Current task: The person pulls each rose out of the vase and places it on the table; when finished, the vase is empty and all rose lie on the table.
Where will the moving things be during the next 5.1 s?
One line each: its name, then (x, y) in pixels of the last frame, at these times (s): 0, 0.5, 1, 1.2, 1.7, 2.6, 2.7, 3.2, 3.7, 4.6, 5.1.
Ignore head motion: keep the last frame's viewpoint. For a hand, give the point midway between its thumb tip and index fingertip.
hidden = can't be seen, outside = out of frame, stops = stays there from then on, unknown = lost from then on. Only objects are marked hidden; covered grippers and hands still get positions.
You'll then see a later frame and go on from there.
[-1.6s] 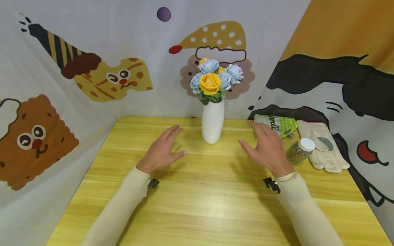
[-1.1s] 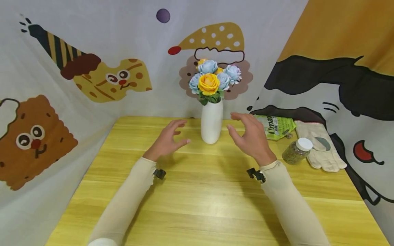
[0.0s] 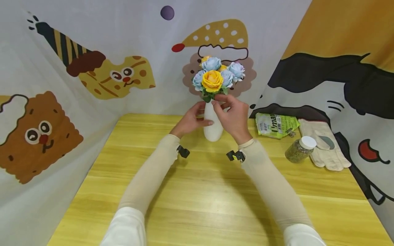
yellow rose: (212, 81) (210, 81) (216, 78) (215, 79) (227, 73) (289, 78) (294, 82) (324, 92) (290, 99) (218, 124) (200, 140)
right hand: (215, 99) (213, 95) (215, 92) (215, 92) (220, 88) (258, 85) (262, 87) (284, 93) (262, 109) (211, 144) (199, 161)

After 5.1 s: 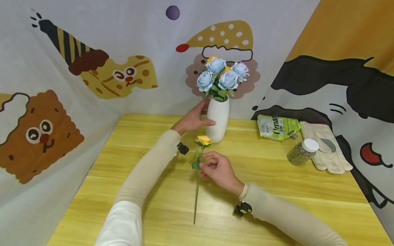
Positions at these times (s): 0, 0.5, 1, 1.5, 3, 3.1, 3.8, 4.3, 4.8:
yellow rose: (203, 141) (198, 154) (198, 159) stops
right hand: (201, 163) (197, 175) (199, 178) (205, 168) (226, 105) (226, 102) (227, 94) (223, 96) (227, 93)

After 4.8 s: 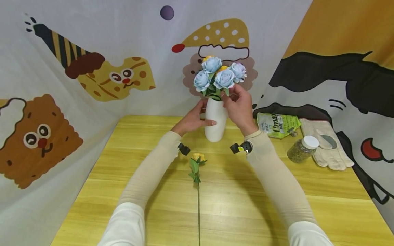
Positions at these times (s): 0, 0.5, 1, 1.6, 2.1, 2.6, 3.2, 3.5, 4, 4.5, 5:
light blue rose: (224, 79) (238, 70) (265, 62) (286, 71) (299, 79) (317, 98) (339, 124) (332, 124) (291, 121) (251, 123) (227, 133)
right hand: (224, 92) (233, 81) (253, 72) (263, 81) (272, 85) (288, 97) (309, 116) (303, 122) (271, 131) (243, 139) (227, 148)

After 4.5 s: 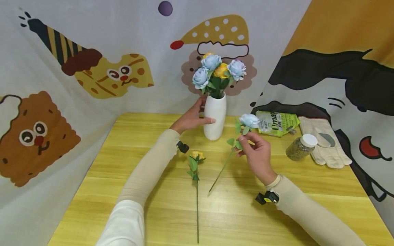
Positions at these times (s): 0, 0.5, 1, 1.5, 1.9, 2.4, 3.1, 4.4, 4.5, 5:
light blue rose: (250, 121) (226, 132) (214, 145) (212, 152) (212, 157) stops
light blue rose with pink tinge: (237, 70) (237, 70) (237, 70) (237, 70) (237, 70) (237, 70) (237, 70) (237, 71) (237, 72) (248, 64)
right hand: (242, 138) (226, 146) (215, 161) (215, 169) (214, 171) (218, 165) (224, 133) (225, 91) (226, 91) (232, 82)

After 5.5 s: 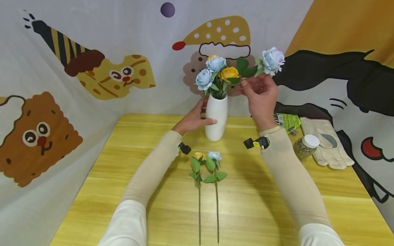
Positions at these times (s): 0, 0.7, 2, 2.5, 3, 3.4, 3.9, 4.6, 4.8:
light blue rose with pink tinge: (272, 61) (310, 79) (322, 104) (278, 106) (247, 122) (235, 138) (230, 151) stops
right hand: (247, 79) (272, 85) (289, 114) (263, 125) (244, 142) (238, 157) (234, 172) (234, 173) (236, 171)

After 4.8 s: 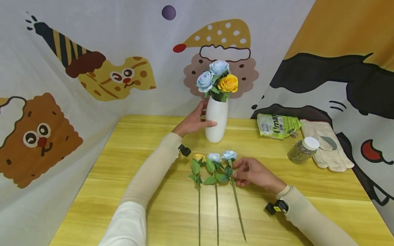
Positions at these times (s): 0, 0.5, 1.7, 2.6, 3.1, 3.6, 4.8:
yellow rose: (228, 83) (228, 83) (228, 83) (231, 79) (235, 77) (244, 68) (344, 77)
right hand: (236, 172) (236, 155) (231, 97) (231, 89) (232, 86) (237, 76) (317, 82)

